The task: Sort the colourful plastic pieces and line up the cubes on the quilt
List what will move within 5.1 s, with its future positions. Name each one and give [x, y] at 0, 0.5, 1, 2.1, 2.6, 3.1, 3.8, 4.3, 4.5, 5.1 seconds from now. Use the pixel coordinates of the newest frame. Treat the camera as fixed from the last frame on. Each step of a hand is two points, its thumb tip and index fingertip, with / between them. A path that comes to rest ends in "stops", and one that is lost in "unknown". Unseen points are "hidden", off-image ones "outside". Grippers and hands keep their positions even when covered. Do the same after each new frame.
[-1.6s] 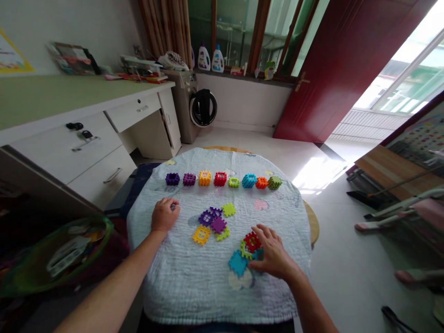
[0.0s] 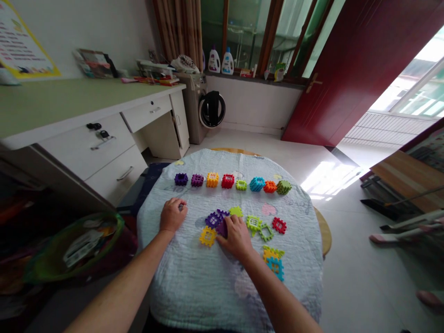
solid purple square tile: [222, 228] [214, 203] [195, 178] stops
right hand: [219, 238]/[223, 224] [213, 211]/[210, 198] [199, 182]/[196, 175] [215, 227]/[208, 223] [202, 202]/[197, 190] [198, 199]/[196, 187] [199, 187]/[196, 180] [200, 183]/[197, 173] [197, 183]/[195, 172] [216, 193]/[214, 184]

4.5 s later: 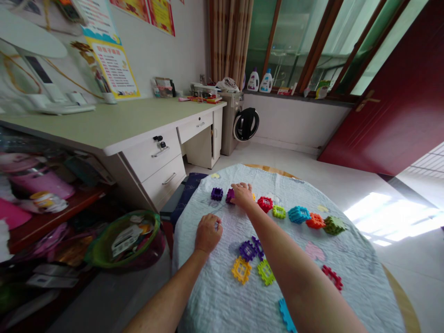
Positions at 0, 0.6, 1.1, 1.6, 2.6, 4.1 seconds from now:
dark violet square tile with cut-outs: [248, 250] [248, 250] [248, 250] [243, 240] [244, 240] [237, 230]
small dark violet tile: [257, 246] [257, 246] [257, 246] [257, 244] [256, 240] [240, 228]
right hand: [232, 200]/[231, 188] [254, 218]/[252, 206] [259, 253]/[250, 235] [245, 242]/[243, 229] [257, 247]/[254, 234] [239, 240]/[236, 224]

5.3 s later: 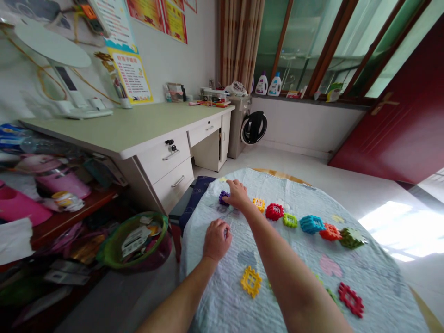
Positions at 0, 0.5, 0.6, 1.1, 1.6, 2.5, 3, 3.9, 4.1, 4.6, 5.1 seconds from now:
solid lime square tile: [286, 258] [286, 258] [286, 258] [286, 258] [286, 258] [286, 258] [285, 261] [290, 218] [289, 217] hidden hidden
lime square tile with window grid: [310, 281] [310, 281] [310, 281] [310, 281] [303, 276] [300, 269] [285, 256] [290, 216] [289, 215] [293, 218] [293, 218]
right hand: [225, 198]/[226, 183] [302, 275]/[298, 259] [317, 290]/[311, 273] [336, 307]/[329, 291] [317, 291]/[308, 268] [300, 280]/[291, 255] [291, 272]/[280, 252] [294, 226]/[292, 213] [292, 226]/[289, 214] [315, 258]/[310, 243] [316, 298]/[309, 279]

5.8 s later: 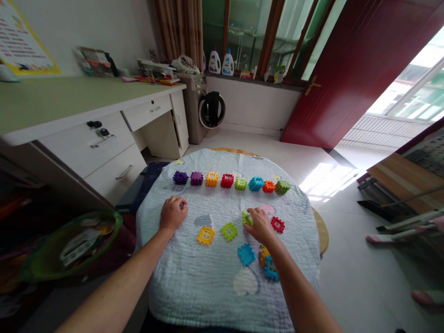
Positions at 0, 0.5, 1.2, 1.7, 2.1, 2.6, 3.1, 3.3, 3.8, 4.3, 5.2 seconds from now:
lime square tile with hole: [229, 231] [229, 231] [229, 232] [230, 224] [228, 225] [226, 226] [224, 226] [234, 210] [240, 181] stops
lime triangle tile: [247, 218] [234, 226] [238, 214] [240, 215] [241, 216] [228, 223] [225, 224] [235, 208] [240, 179] hidden hidden
right hand: [248, 225]/[247, 214] [235, 234]/[229, 219] [231, 237]/[228, 221] [232, 225]/[229, 214] [241, 222]/[239, 211] [230, 234]/[222, 219] [231, 231]/[219, 221] [239, 217]/[228, 205] [243, 184]/[240, 176] [243, 181]/[245, 171] [262, 229]/[262, 219]

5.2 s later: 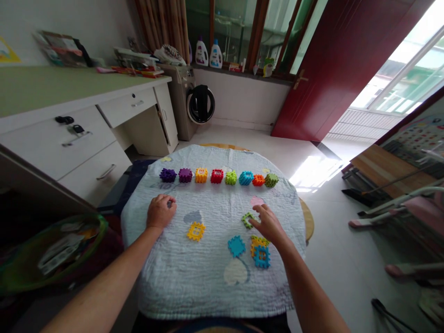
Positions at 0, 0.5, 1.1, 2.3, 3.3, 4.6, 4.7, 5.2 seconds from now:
lime triangle tile: [262, 240] hidden hidden [248, 236] [241, 223] [238, 218] stops
green square frame tile: [248, 220] [248, 220] [248, 220] [248, 220] [248, 220] [243, 209] stops
blue square tile with hole: [262, 256] [253, 248] [237, 242] [218, 228] stops
solid blue square tile: [237, 246] [237, 246] [229, 244] [216, 239] stops
solid yellow square tile: [257, 246] [257, 246] [257, 246] [257, 246] [246, 253] [222, 243] stops
right hand: [251, 221]/[251, 211] [252, 253]/[247, 240] [243, 249]/[234, 245] [254, 235]/[254, 232] [244, 243]/[238, 222] [244, 213]/[243, 211] [243, 208]/[244, 208] [245, 213]/[243, 200]

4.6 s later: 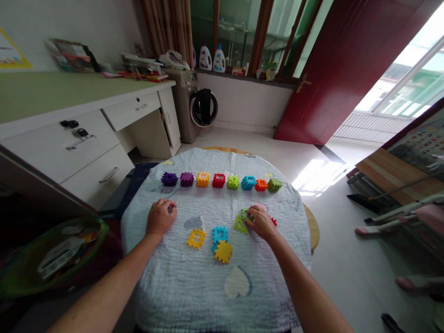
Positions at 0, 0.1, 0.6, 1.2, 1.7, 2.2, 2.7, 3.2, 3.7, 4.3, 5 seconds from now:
lime triangle tile: [240, 226] [240, 226] [240, 226] [240, 226] [240, 226] [239, 225] [240, 219] [237, 203] [232, 179] stops
green square frame tile: [246, 216] [246, 213] [246, 213] [274, 183] stops
solid yellow square tile: [223, 252] [223, 252] [223, 252] [223, 252] [223, 252] [223, 252] [223, 252] [223, 252] [223, 252] [223, 252] [238, 220]
right hand: [246, 220]/[246, 217] [246, 215]/[246, 215] [248, 219]/[246, 206] [280, 188]/[275, 177] [280, 187]/[275, 175] [239, 234]/[237, 224] [246, 215]/[242, 203] [238, 207]/[237, 201] [236, 180]/[237, 176] [231, 186]/[232, 183] [233, 227]/[234, 213]

